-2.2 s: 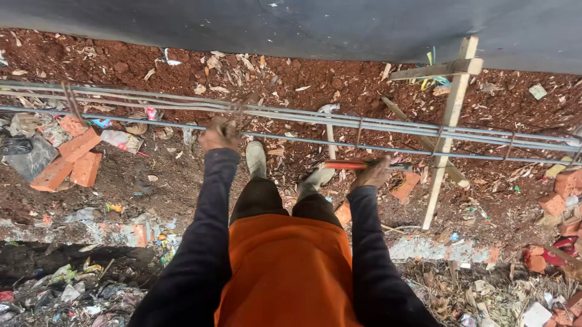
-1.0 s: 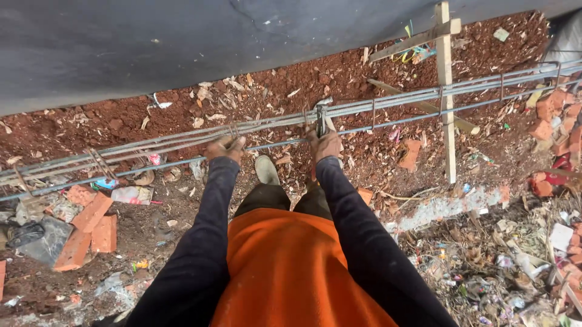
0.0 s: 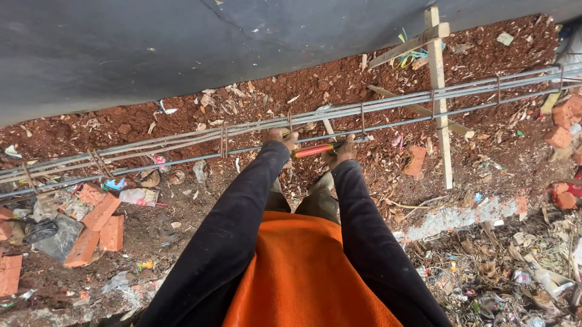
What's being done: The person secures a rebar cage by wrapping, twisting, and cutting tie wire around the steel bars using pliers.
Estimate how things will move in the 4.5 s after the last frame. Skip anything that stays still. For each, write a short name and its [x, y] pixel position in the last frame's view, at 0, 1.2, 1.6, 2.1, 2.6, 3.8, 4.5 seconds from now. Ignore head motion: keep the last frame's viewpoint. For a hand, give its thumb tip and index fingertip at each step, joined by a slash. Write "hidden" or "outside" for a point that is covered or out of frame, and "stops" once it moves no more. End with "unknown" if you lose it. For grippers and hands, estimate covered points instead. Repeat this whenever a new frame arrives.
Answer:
pliers with orange-red handles: [326, 148] [335, 155] [280, 169] [308, 129] [311, 135] [316, 133] [272, 156]
rusty steel stirrup: [226, 141] [240, 142] [227, 140] [194, 145] stops
rusty steel stirrup: [222, 142] [235, 142] [224, 141] [189, 146] stops
left hand: [297, 136]/[288, 134] [225, 149]/[223, 147] [227, 149]/[225, 145] [191, 150]/[193, 149] [194, 154]/[193, 153] [160, 137]/[161, 139] [158, 154]/[151, 140]
right hand: [353, 135]/[337, 139] [357, 145]/[342, 148] [287, 146]/[287, 150] [299, 136]/[312, 136] [301, 138]/[310, 139] [306, 133]/[312, 132] [265, 148]/[266, 146]

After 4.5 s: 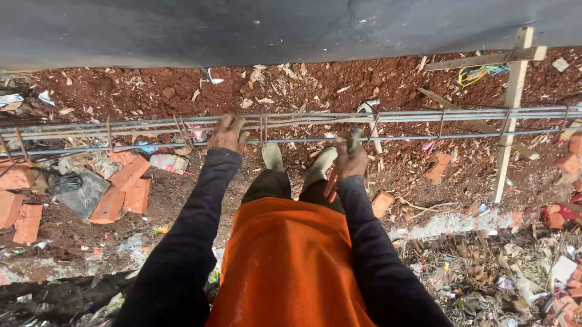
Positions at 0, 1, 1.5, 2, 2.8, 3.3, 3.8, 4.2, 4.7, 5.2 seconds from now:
pliers with orange-red handles: [348, 153] [331, 125] [317, 163] [319, 155] [321, 150] [315, 157] [253, 177] [254, 174] [255, 160] [253, 159]
rusty steel stirrup: [266, 129] [266, 129] [260, 129] [272, 131] [288, 129] stops
rusty steel stirrup: [261, 129] [261, 129] [256, 129] [269, 131] [286, 129] [260, 130] [182, 139] [193, 139] [208, 139] [209, 139]
left hand: [245, 135]/[241, 120] [248, 132]/[239, 124] [258, 143]/[246, 137] [276, 141]/[272, 136] [287, 143]/[279, 138] [260, 142]/[259, 141] [184, 151]/[180, 149] [186, 152]/[184, 153] [207, 151]/[206, 148] [208, 149]/[208, 147]
right hand: [343, 144]/[343, 142] [317, 127]/[326, 117] [342, 149]/[330, 153] [348, 143]/[335, 146] [350, 140]/[337, 144] [347, 150]/[334, 152] [270, 159]/[259, 168] [273, 158]/[264, 164] [280, 150]/[268, 152] [280, 149]/[268, 150]

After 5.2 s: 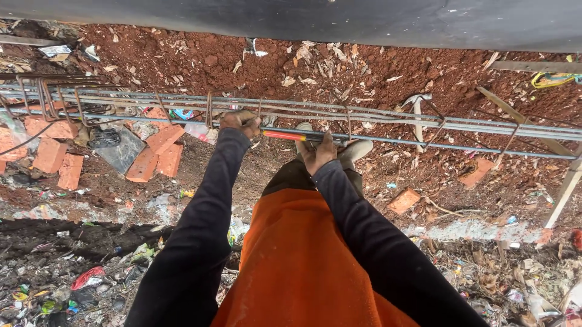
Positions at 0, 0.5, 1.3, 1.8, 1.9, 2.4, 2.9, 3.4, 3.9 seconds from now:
pliers with orange-red handles: [300, 136] [298, 148] [368, 161] [362, 168] [363, 164] [372, 123] [348, 119] [353, 128] [356, 122]
thin tie wire: hidden hidden hidden hidden hidden [335, 134] [348, 182] [342, 179] [340, 179]
left hand: [257, 120]/[256, 118] [254, 119]/[252, 116] [343, 198]/[343, 167] [352, 149]/[348, 154] [341, 138]/[339, 145] [325, 133]/[322, 127] [333, 133]/[329, 118] [340, 129]/[338, 130] [336, 127]/[345, 118]
right hand: [330, 130]/[317, 130] [330, 138]/[316, 142] [363, 146]/[353, 150] [341, 168]/[338, 176] [343, 162]/[340, 169] [362, 124]/[363, 131] [347, 126]/[370, 128] [348, 130]/[365, 132] [351, 129]/[351, 133]

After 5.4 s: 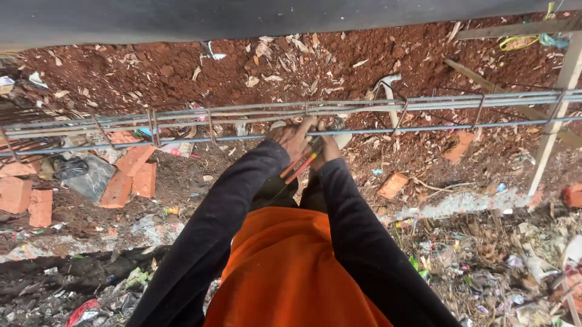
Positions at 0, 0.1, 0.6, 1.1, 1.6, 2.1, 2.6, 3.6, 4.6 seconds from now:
pliers with orange-red handles: [306, 158] [308, 159] [348, 164] [313, 121] [314, 161] [448, 239] [314, 120] [318, 134] [329, 164]
thin tie wire: [314, 133] [314, 131] [327, 135] hidden hidden hidden hidden hidden hidden
left hand: [305, 138]/[310, 125] [305, 141]/[311, 114] [299, 135]/[311, 110] [308, 132]/[309, 128] [314, 132]/[313, 111] [313, 117]/[304, 109] [304, 125]/[307, 107] [308, 131]/[316, 114] [312, 125]/[314, 117]
right hand: [322, 120]/[311, 126] [319, 128]/[312, 127] [348, 145]/[347, 148] [316, 124]/[318, 118] [311, 170]/[319, 164] [445, 253]/[455, 243] [311, 127]/[322, 112] [312, 139]/[320, 133] [329, 183]/[337, 167]

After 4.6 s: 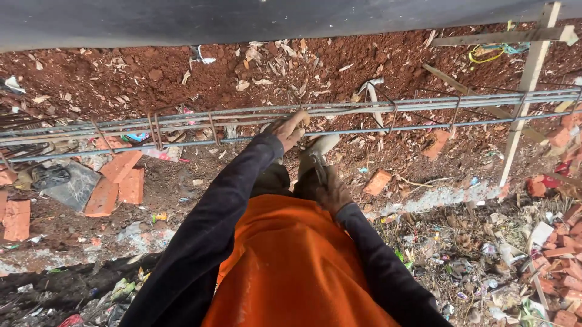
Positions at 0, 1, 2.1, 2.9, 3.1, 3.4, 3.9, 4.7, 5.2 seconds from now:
pliers with orange-red handles: [320, 170] [308, 158] [315, 164] [314, 142] [312, 148] [312, 141] [318, 150] [329, 163] [331, 178]
left hand: [303, 131]/[305, 124] [304, 127]/[304, 122] [309, 126]/[309, 122] [267, 154]/[269, 145] [259, 168]/[261, 161] [262, 165]/[264, 159] [264, 152]/[266, 149] [308, 136]/[309, 133] [267, 116]/[273, 114]
right hand: [321, 188]/[328, 172] [308, 173]/[317, 160] [322, 180]/[330, 173] [316, 166]/[329, 150] [322, 153]/[311, 169] [315, 152]/[317, 156] [325, 153]/[314, 170] [330, 178]/[329, 174] [342, 199]/[349, 197]

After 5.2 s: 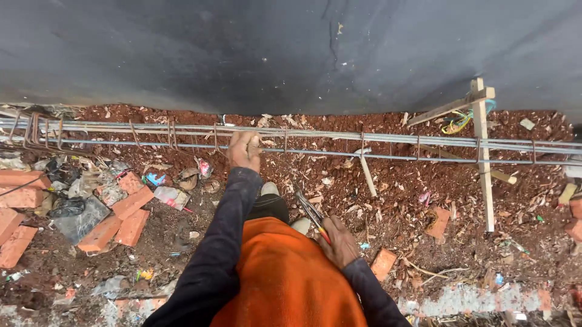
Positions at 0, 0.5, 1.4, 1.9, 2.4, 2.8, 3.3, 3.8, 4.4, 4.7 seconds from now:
pliers with orange-red handles: [311, 212] [336, 142] [305, 95] [405, 91] [257, 117] [257, 118] [250, 118] [264, 115] [288, 103] [290, 90]
left hand: [257, 136]/[262, 137] [297, 145]/[303, 149] [246, 106]/[247, 105] [249, 123]/[250, 122] [245, 149]/[243, 154] [258, 148]/[253, 151] [262, 142]/[266, 141] [264, 138]/[267, 133] [265, 126]/[264, 119] [269, 126]/[271, 118]
right hand: [320, 234]/[327, 232] [324, 148]/[321, 153] [321, 99]/[325, 97] [412, 101]/[425, 99] [268, 114]/[265, 112] [261, 129]/[268, 123] [262, 126]/[266, 124] [273, 127]/[270, 115] [293, 118]/[306, 111] [289, 107]/[299, 108]

